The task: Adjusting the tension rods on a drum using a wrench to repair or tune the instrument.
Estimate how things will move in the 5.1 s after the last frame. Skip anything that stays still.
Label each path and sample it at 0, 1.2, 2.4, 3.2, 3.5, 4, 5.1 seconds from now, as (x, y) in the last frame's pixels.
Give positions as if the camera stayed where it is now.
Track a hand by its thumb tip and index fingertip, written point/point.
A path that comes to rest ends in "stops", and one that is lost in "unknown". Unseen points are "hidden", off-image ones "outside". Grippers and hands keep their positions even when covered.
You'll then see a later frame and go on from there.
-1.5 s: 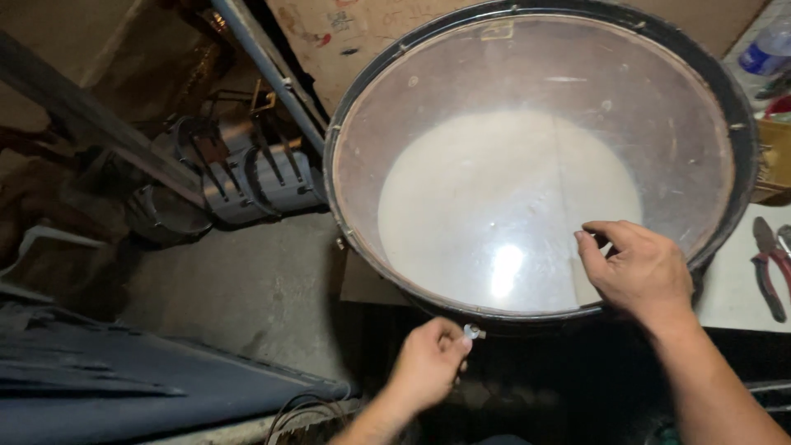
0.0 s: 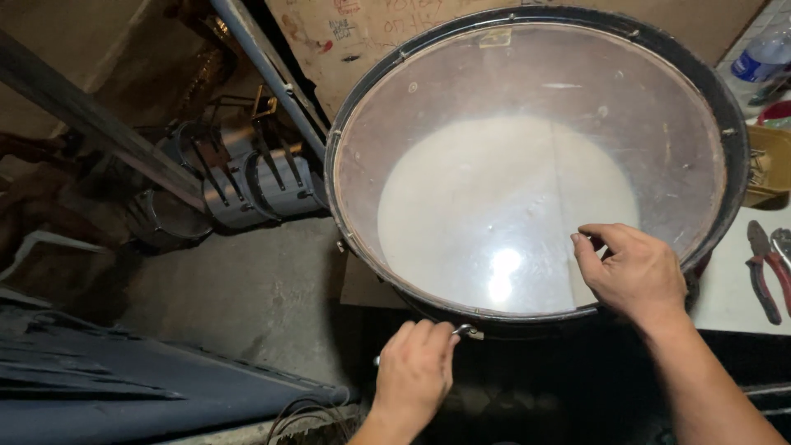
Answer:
silver combination wrench: (423, 345) (447, 346) (463, 367) (447, 342) (441, 352) (512, 376) (510, 377)
left hand: (454, 338)/(446, 343) (457, 346)/(460, 340) (464, 356)/(466, 361) (465, 345)/(456, 344) (454, 350)/(454, 346) (491, 339)/(489, 350) (492, 344)/(491, 352)

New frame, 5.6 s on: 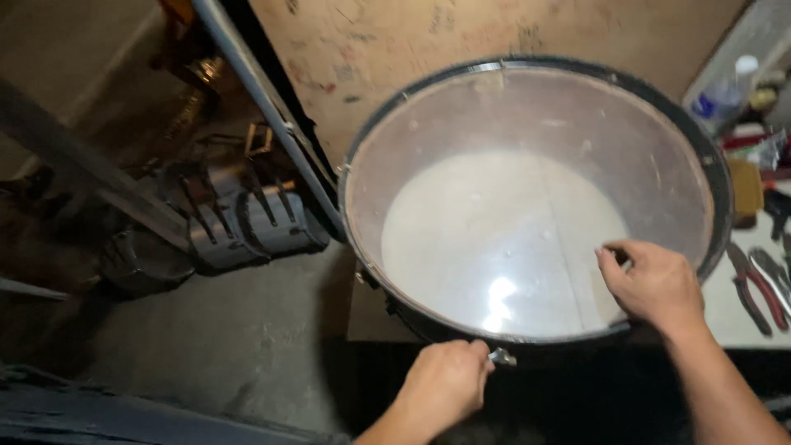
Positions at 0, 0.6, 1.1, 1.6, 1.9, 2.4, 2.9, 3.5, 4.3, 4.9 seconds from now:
silver combination wrench: (489, 358) (465, 359) (446, 359) (495, 380) (511, 408) (551, 394) (488, 357) (547, 400) (529, 406) (484, 356)
left hand: (491, 367)/(476, 368) (427, 330)/(430, 321) (449, 364)/(449, 364) (500, 383)/(503, 375) (509, 377)/(506, 385) (517, 360)/(517, 374) (490, 363)/(477, 364) (523, 365)/(520, 377) (518, 376)/(516, 386) (485, 357)/(474, 362)
right hand: (603, 254)/(604, 253) (596, 249)/(601, 247) (577, 268)/(588, 242) (574, 268)/(586, 246) (580, 265)/(592, 246) (584, 265)/(592, 248) stops

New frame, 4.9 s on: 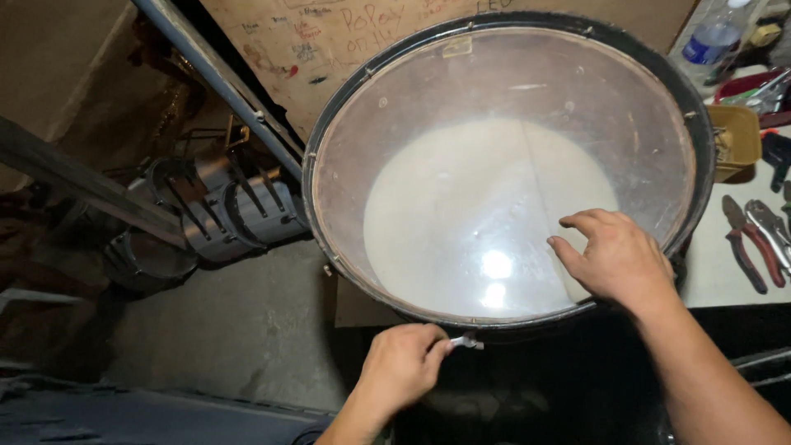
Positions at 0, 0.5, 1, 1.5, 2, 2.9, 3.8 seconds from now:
silver combination wrench: (450, 344) (476, 389) (489, 393) (465, 368) (516, 386) (510, 384) (485, 391)
left hand: (450, 345)/(440, 350) (476, 361)/(474, 367) (484, 353)/(475, 366) (467, 368)/(466, 369) (493, 349)/(490, 358) (489, 349)/(488, 358) (483, 360)/(479, 367)

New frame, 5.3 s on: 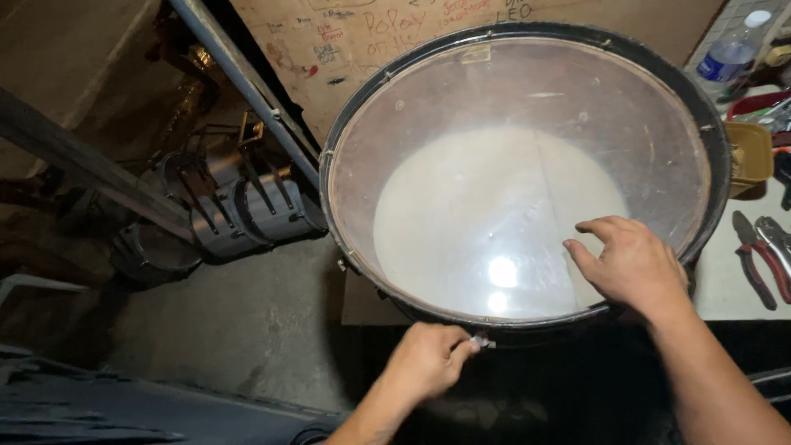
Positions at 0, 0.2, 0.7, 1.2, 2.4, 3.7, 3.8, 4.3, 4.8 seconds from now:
silver combination wrench: (467, 344) (463, 347) (516, 376) (521, 372) (388, 339) (377, 276) (384, 264) (391, 296) (459, 358)
large black-rimmed drum with clear head: (524, 177) (524, 177) (524, 177) (524, 177) (525, 171) (506, 194) (516, 185) (532, 176) (562, 168)
left hand: (477, 343)/(466, 352) (471, 350)/(458, 359) (495, 344)/(496, 359) (492, 342)/(496, 360) (422, 330)/(407, 334) (404, 263)/(377, 279) (411, 258)/(400, 273) (384, 282)/(393, 282) (458, 327)/(461, 331)
right hand: (570, 244)/(580, 230) (567, 245)/(577, 229) (575, 249)/(578, 234) (590, 262)/(591, 252) (688, 182)/(681, 171) (704, 252)/(735, 237) (712, 245)/(735, 233) (710, 210)/(761, 172) (645, 217)/(667, 204)

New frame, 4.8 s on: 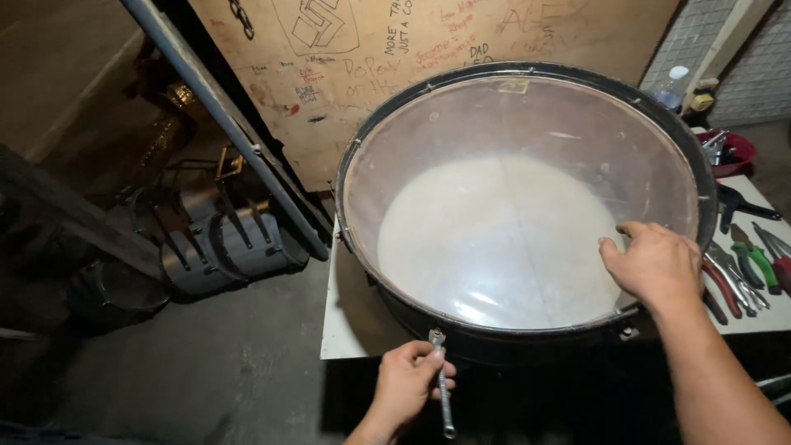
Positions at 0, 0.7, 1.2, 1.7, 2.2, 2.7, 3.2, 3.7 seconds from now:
silver combination wrench: (442, 383) (424, 335) (415, 368) (466, 377) (426, 329) (440, 375) (464, 375) (429, 337)
left hand: (440, 351)/(444, 356) (427, 341)/(415, 347) (422, 352)/(427, 359) (453, 345)/(458, 353) (428, 324)/(415, 329) (433, 345)/(435, 350) (450, 342)/(455, 350) (433, 335)/(432, 339)
right hand: (604, 241)/(622, 229) (609, 239)/(620, 231) (608, 239)/(619, 232) (608, 239)/(617, 233) (602, 245)/(609, 237) (596, 262)/(593, 245) (598, 268)/(593, 249) (597, 258)/(600, 241)

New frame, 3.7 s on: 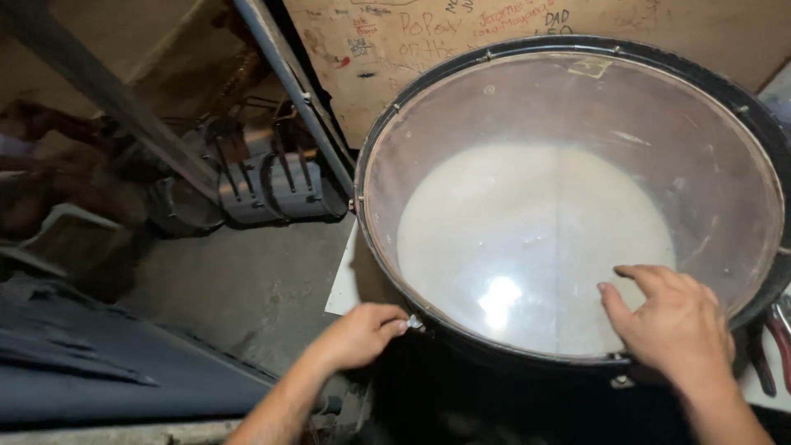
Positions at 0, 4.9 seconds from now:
silver combination wrench: (403, 325) (375, 262)
large black-rimmed drum with clear head: (576, 203) (515, 201)
left hand: (406, 325)/(408, 328) (404, 275)/(380, 250)
right hand: (606, 290)/(619, 271) (703, 312)/(736, 284)

